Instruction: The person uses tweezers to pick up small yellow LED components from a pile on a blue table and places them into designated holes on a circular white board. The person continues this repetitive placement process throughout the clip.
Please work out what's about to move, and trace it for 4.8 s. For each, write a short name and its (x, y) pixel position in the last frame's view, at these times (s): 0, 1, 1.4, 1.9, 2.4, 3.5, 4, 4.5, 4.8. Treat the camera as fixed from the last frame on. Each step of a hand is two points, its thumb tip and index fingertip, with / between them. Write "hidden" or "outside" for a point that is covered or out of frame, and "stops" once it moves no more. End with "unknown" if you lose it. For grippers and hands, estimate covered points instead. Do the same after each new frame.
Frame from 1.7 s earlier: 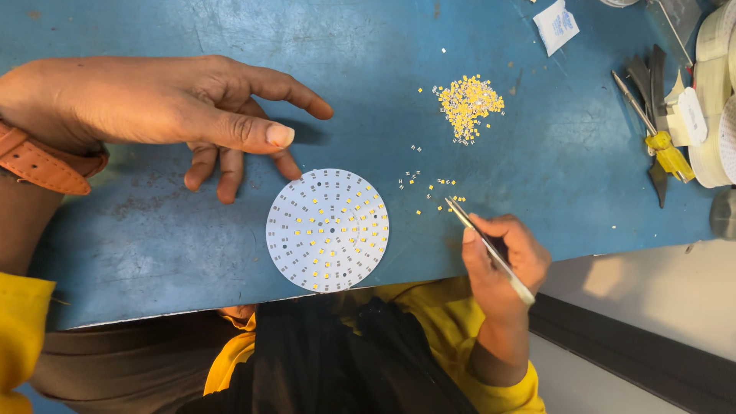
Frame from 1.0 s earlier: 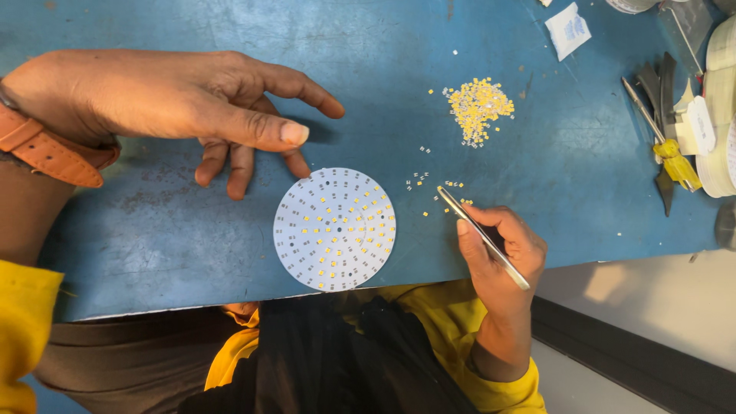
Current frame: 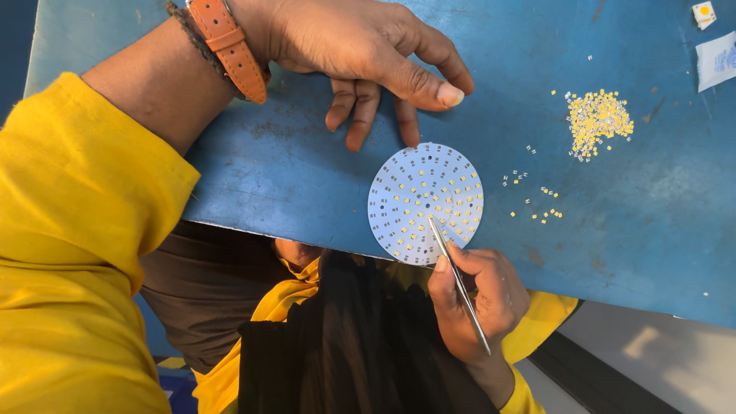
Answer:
metal tweezers: (460, 285) (457, 293) (461, 286) (586, 262) (555, 288) (549, 282) (525, 301) (465, 297) (476, 304)
tiny yellow LED chip: hidden hidden hidden hidden hidden (511, 223) (486, 235) (432, 230) hidden
left hand: (448, 103)/(449, 84) (435, 107)/(452, 89) (444, 106)/(452, 89) (435, 113)/(455, 94) (442, 103)/(454, 88) (427, 110)/(447, 89) (429, 108)/(445, 89) (445, 106)/(452, 82) (432, 107)/(449, 89)
right hand: (440, 255)/(454, 245) (438, 264)/(454, 258) (442, 254)/(455, 250) (602, 267)/(584, 273) (551, 275)/(540, 276) (528, 255)/(543, 248) (507, 268)/(517, 268) (444, 268)/(459, 264) (460, 271)/(476, 268)

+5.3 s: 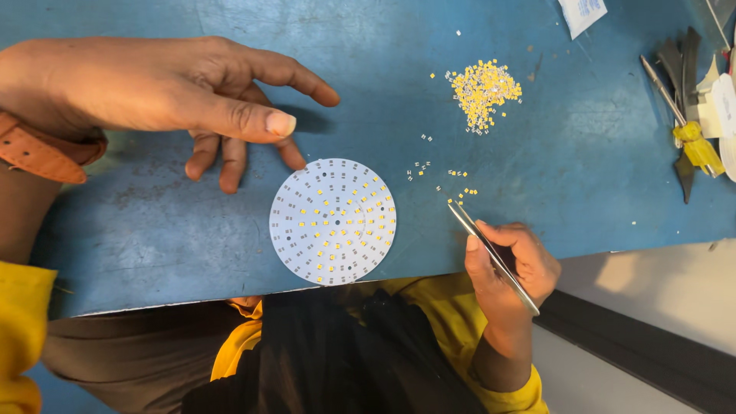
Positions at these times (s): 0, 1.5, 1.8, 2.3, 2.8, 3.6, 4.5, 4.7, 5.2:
metal tweezers: (495, 256) (414, 299) (414, 301) (470, 277) (507, 233) (538, 251) (434, 300) (431, 298) (481, 279)
tiny yellow LED chip: (450, 201) (356, 249) (356, 249) hidden hidden hidden hidden hidden hidden
tiny yellow LED chip: hidden hidden hidden hidden (462, 175) (486, 200) (384, 244) (381, 245) hidden
left hand: (288, 132)/(328, 102) (310, 111)/(333, 80) (309, 109)/(329, 74) (300, 118)/(336, 90) (279, 137)/(322, 105) (276, 135)/(319, 104) (313, 101)/(334, 76) (315, 104)/(335, 77) (297, 123)/(330, 90)
right hand: (471, 235)/(483, 228) (391, 275)/(403, 267) (389, 277)/(403, 271) (449, 257)/(461, 245) (483, 211)/(492, 205) (521, 234)/(514, 228) (408, 277)/(418, 270) (405, 275)/(414, 269) (457, 260)/(468, 251)

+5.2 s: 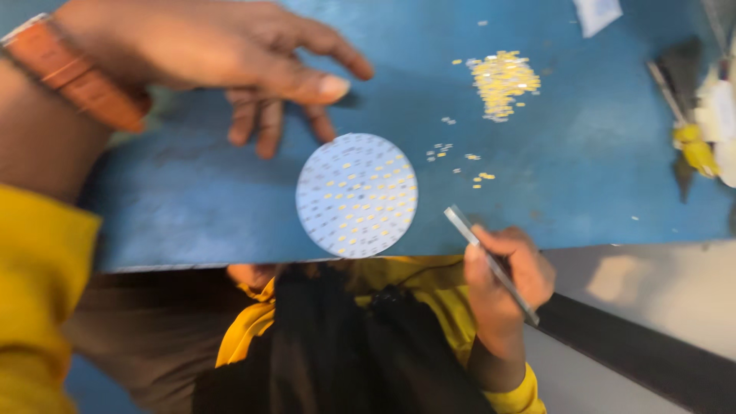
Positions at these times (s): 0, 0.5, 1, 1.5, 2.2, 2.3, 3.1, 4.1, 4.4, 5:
metal tweezers: (492, 263) (508, 245) (508, 243) (462, 262) (519, 243) (514, 249) (531, 231) (470, 275) (469, 267) (506, 251)
tiny yellow LED chip: (476, 185) (476, 185) (474, 189) (402, 223) (404, 224) hidden hidden hidden hidden hidden
tiny yellow LED chip: hidden hidden hidden hidden (493, 174) (493, 174) (493, 174) (409, 234) (407, 228) hidden
left hand: (333, 95)/(358, 72) (309, 104)/(344, 78) (318, 102)/(352, 78) (347, 88)/(364, 65) (347, 90)/(364, 66) (347, 89)/(365, 67) (295, 121)/(324, 88) (343, 85)/(361, 62) (347, 82)/(363, 58) (326, 103)/(357, 79)
right hand: (469, 244)/(479, 236) (485, 224)/(499, 215) (486, 223)/(499, 214) (429, 245)/(440, 237) (487, 225)/(499, 218) (491, 227)/(502, 222) (504, 216)/(517, 204) (439, 257)/(449, 248) (436, 251)/(448, 240) (482, 234)/(493, 222)

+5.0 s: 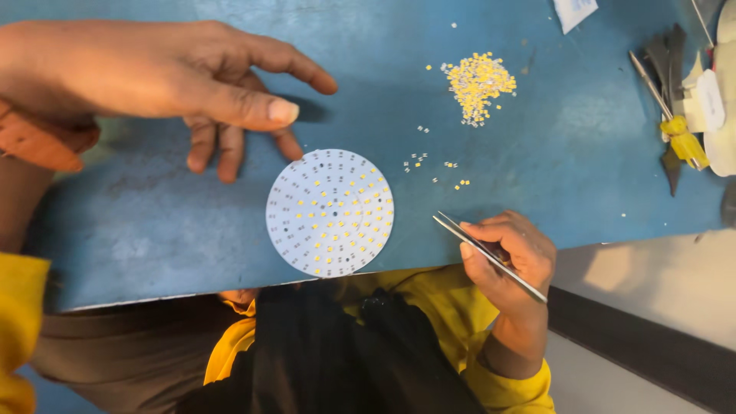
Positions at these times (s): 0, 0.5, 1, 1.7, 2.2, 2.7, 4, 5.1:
metal tweezers: (491, 256) (507, 236) (536, 246) (405, 310) (404, 310) (507, 233) (438, 299) (494, 217)
tiny yellow LED chip: (457, 187) (459, 188) (510, 226) (345, 260) (345, 259) hidden hidden hidden
tiny yellow LED chip: hidden hidden hidden (462, 185) (462, 185) (462, 185) (373, 258) hidden
left hand: (289, 120)/(326, 88) (276, 126)/(319, 91) (291, 111)/(330, 84) (303, 97)/(326, 66) (310, 100)/(332, 71) (283, 119)/(318, 85) (299, 100)/(327, 69) (184, 132)/(236, 89)
right hand: (467, 239)/(477, 227) (481, 220)/(491, 210) (543, 241)/(524, 246) (382, 282)/(393, 277) (381, 285)/(395, 280) (488, 216)/(495, 210) (409, 279)/(423, 275) (515, 224)/(492, 230)

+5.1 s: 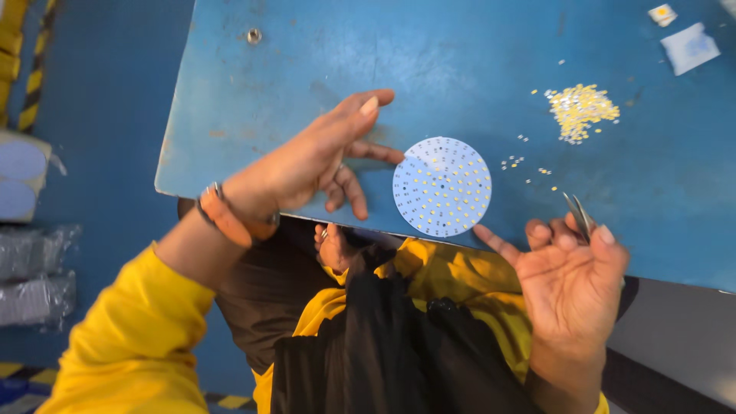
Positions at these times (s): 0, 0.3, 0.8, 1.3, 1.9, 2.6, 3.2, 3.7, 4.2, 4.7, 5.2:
metal tweezers: (582, 221) (586, 143) (549, 270) (653, 115) (609, 232) (567, 241) (558, 236) (567, 243) (532, 222) (575, 210) (561, 218)
round white circuit board: (442, 186) (442, 151) (437, 144) stops
tiny yellow LED chip: hidden hidden hidden hidden hidden hidden (512, 188) (513, 196) (472, 189) hidden hidden
left hand: (363, 104)/(385, 96) (324, 138)/(352, 114) outside (443, 22)/(456, 53) (450, 20)/(461, 53) (458, 48)/(464, 69) (457, 63)/(469, 68) (464, 61)/(471, 67) (469, 58)/(470, 65) (467, 76)/(480, 80) (471, 96)/(483, 92)
right hand: (603, 231)/(578, 232) (590, 132)/(572, 140) (519, 264)/(512, 247) (632, 104)/(628, 91) (592, 219)/(587, 204) (543, 222)/(553, 218) (531, 220)/(542, 211) (537, 224)/(545, 221) (501, 211)/(511, 205) (547, 196)/(555, 193) (534, 204)/(543, 195)

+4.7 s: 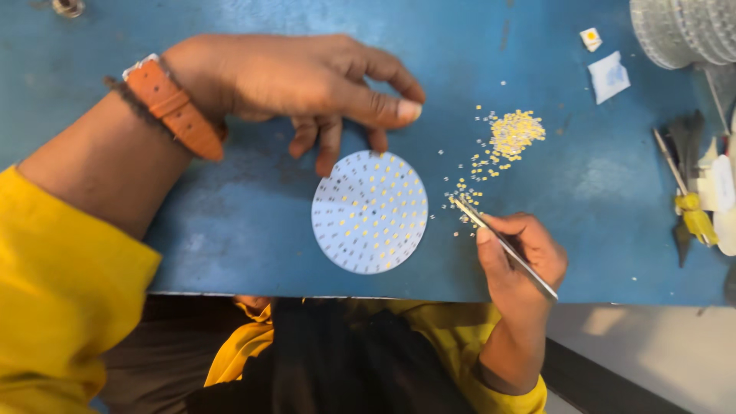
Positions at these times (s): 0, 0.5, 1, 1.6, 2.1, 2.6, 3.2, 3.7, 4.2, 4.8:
metal tweezers: (506, 247) (493, 255) (492, 253) (490, 251) (487, 293) (491, 281) (538, 251) (519, 253) (519, 257) (522, 252)
tiny yellow LED chip: hidden hidden hidden (441, 204) (420, 258) (422, 251) hidden hidden hidden hidden
left hand: (407, 116)/(417, 104) (411, 140)/(419, 117) (411, 141)/(421, 117) (411, 143)/(421, 118) (418, 139)/(420, 124) (418, 138)/(417, 120) (406, 144)/(414, 124) stops
right hand: (480, 231)/(487, 226) (467, 238)/(476, 228) (467, 238)/(475, 228) (466, 240)/(473, 228) (455, 284)/(465, 270) (460, 277)/(466, 259) (517, 230)/(524, 227) (493, 240)/(501, 228) (493, 243)/(501, 231) (497, 238)/(505, 226)

